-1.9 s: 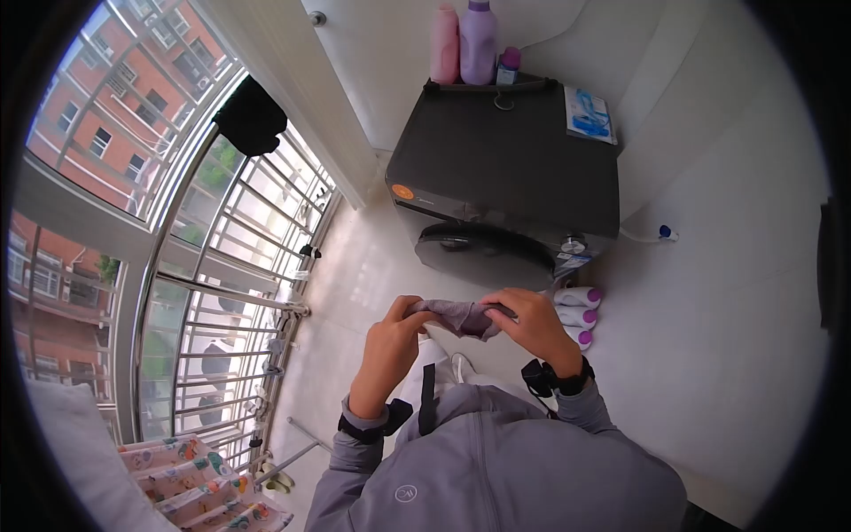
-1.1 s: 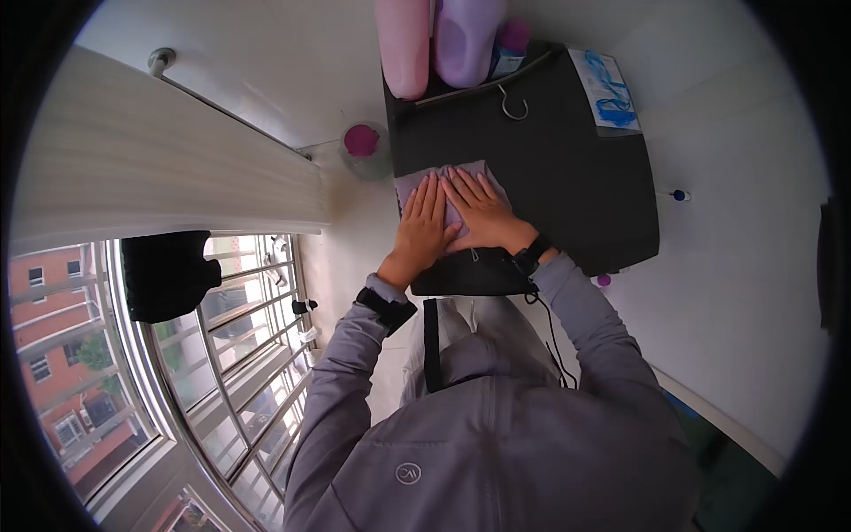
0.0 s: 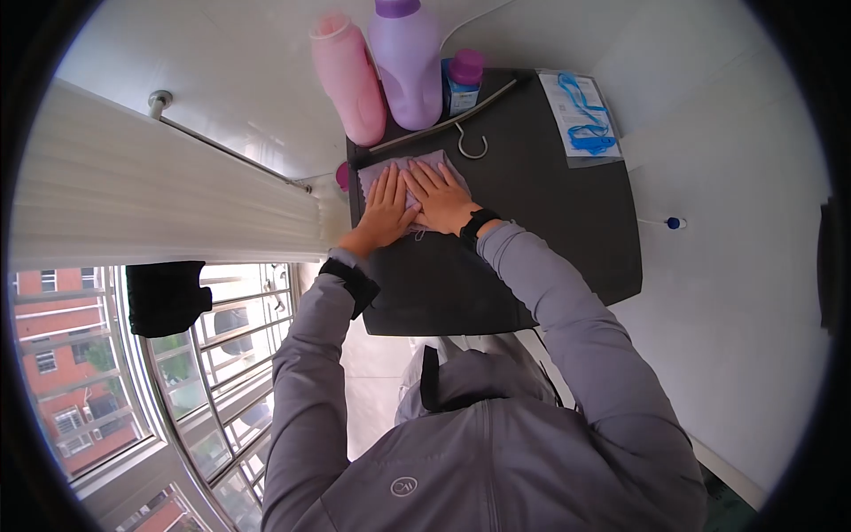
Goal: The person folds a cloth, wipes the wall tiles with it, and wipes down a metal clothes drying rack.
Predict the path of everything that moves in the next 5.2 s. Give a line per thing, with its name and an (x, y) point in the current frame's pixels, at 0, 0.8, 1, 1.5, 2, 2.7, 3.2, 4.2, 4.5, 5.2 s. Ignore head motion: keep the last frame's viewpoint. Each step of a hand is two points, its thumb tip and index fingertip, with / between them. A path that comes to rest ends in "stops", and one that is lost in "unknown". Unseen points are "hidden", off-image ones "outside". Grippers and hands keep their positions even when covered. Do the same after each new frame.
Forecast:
light purple cleaning cloth: (410, 184) (491, 272) (488, 235) (398, 299) (385, 293) (586, 277) (622, 207) (549, 250) (514, 220) (563, 242)
left hand: (415, 208)/(400, 173) (499, 313)/(487, 265) (491, 269)/(483, 223) (399, 337)/(387, 297) (388, 330)/(372, 291) (594, 313)/(581, 273) (634, 234)/(621, 196) (557, 287)/(539, 246) (527, 252)/(504, 213) (573, 283)/(560, 240)
right hand: (411, 213)/(407, 171) (489, 313)/(493, 267) (473, 270)/(489, 226) (395, 330)/(397, 293) (373, 332)/(377, 292) (580, 317)/(588, 279) (625, 238)/(627, 202) (563, 301)/(548, 259) (531, 266)/(510, 224) (580, 289)/(568, 251)

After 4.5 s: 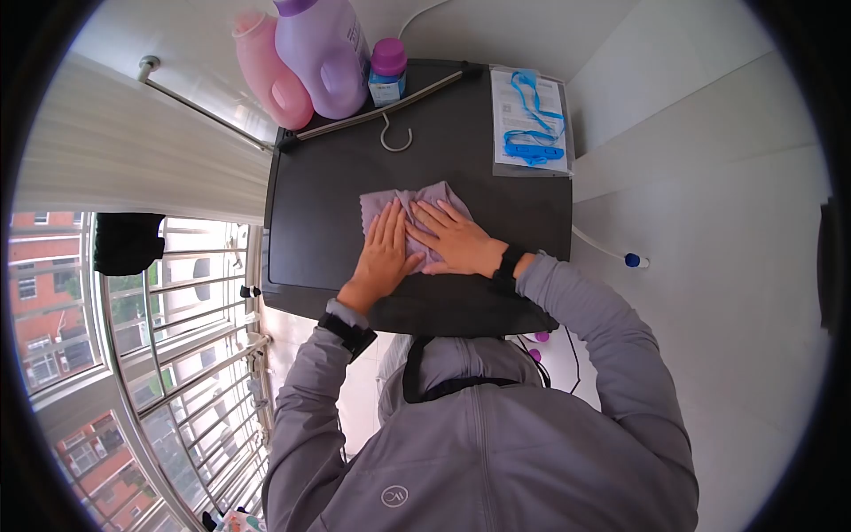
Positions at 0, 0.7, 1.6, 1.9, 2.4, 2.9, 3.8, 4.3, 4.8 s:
light purple cleaning cloth: (412, 219) (465, 252) (556, 237) (558, 208) (547, 288) (352, 292) (295, 273) (287, 263) (177, 116)
left hand: (421, 255)/(401, 211) (471, 298)/(460, 249) (556, 278)/(563, 234) (558, 238)/(558, 195) (550, 327)/(557, 286) (361, 328)/(344, 289) (283, 306)/(285, 274) (268, 281)/(283, 266) (170, 109)/(177, 101)
right hand: (423, 271)/(406, 224) (473, 307)/(466, 263) (557, 287)/(561, 248) (563, 247)/(566, 215) (549, 332)/(557, 303) (367, 328)/(356, 294) (296, 324)/(288, 273) (275, 302)/(276, 265) (179, 129)/(183, 118)

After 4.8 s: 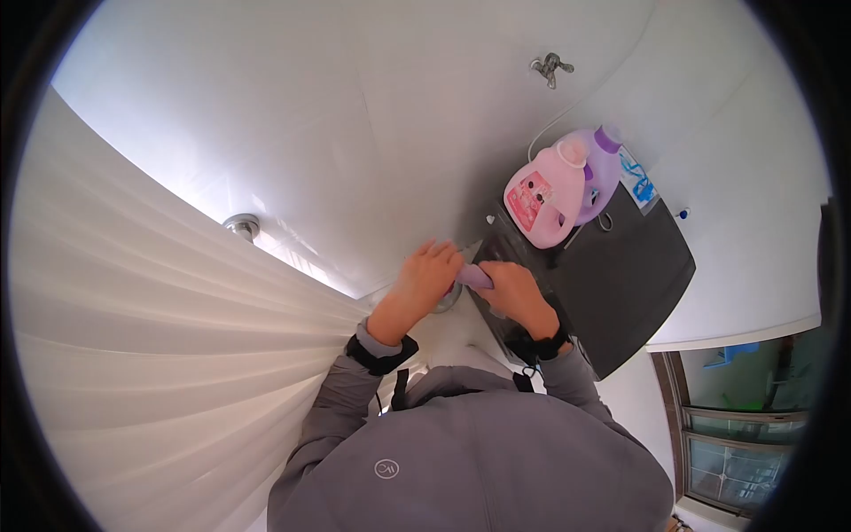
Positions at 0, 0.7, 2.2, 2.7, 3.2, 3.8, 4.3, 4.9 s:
light purple cleaning cloth: (471, 275) (346, 138) (306, 189) (164, 219) (166, 214) (96, 187) (140, 197) (96, 158)
left hand: (445, 271)/(458, 257) (347, 176)/(338, 143) (325, 206)/(296, 198) (190, 234)/(196, 226) (188, 226)/(193, 214) (113, 183)/(112, 177) (177, 197)/(163, 196) (137, 170)/(113, 174)
right hand: (483, 289)/(483, 274) (366, 155)/(345, 141) (321, 196)/(300, 191) (180, 240)/(167, 232) (187, 226)/(174, 223) (110, 191)/(97, 185) (164, 210)/(159, 208) (117, 172)/(104, 174)

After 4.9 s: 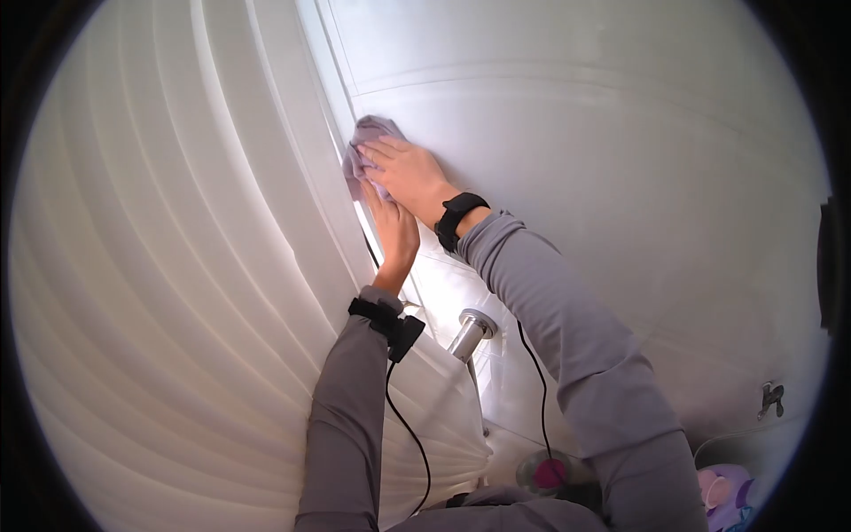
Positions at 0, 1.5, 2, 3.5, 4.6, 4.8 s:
light purple cleaning cloth: (371, 146) (573, 157) (691, 67) (787, 353) (631, 383) (629, 387)
left hand: (401, 195)/(378, 173) (550, 227)/(554, 163) (662, 132)/(669, 60) (765, 374)/(791, 358) (620, 402)/(640, 391) (614, 404)/(635, 393)
right hand: (382, 181)/(369, 168) (592, 212)/(577, 167) (692, 132)/(688, 58) (758, 356)/(780, 352) (596, 383)/(617, 382) (596, 386)/(617, 383)

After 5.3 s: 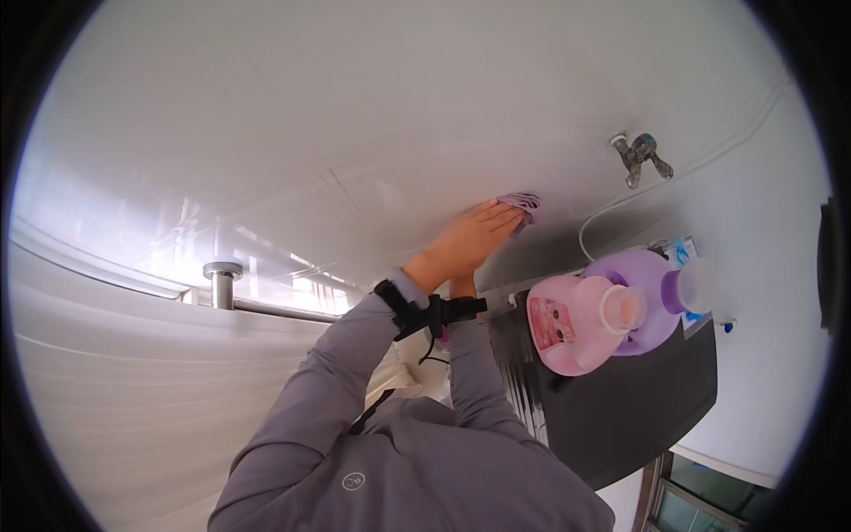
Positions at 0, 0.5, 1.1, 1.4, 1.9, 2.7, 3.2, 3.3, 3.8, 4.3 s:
light purple cleaning cloth: (520, 207) (400, 214) (285, 159) (352, 259) (231, 214) (357, 131) (352, 186) (346, 196) (142, 201) (253, 164)
left hand: (494, 240)/(520, 216) (389, 252)/(382, 226) (311, 221)/(263, 181) (362, 278)/(336, 261) (255, 247)/(211, 231) (398, 190)/(326, 154) (369, 230)/(329, 196) (360, 240)/(324, 205) (156, 236)/(135, 225) (292, 200)/(236, 180)
right hand: (475, 235)/(504, 226) (391, 236)/(392, 214) (287, 212)/(282, 168) (361, 274)/(350, 260) (244, 245)/(224, 222) (360, 169)/(348, 133) (356, 213)/(341, 184) (344, 224)/(333, 195) (159, 229)/(135, 214) (269, 202)/(256, 168)

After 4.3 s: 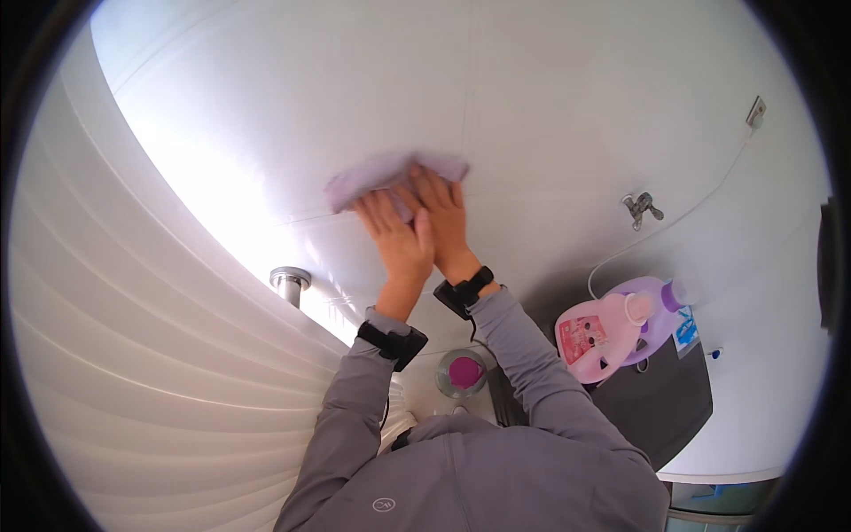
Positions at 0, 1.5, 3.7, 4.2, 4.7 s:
light purple cleaning cloth: (396, 177) hidden hidden (674, 175) (631, 221)

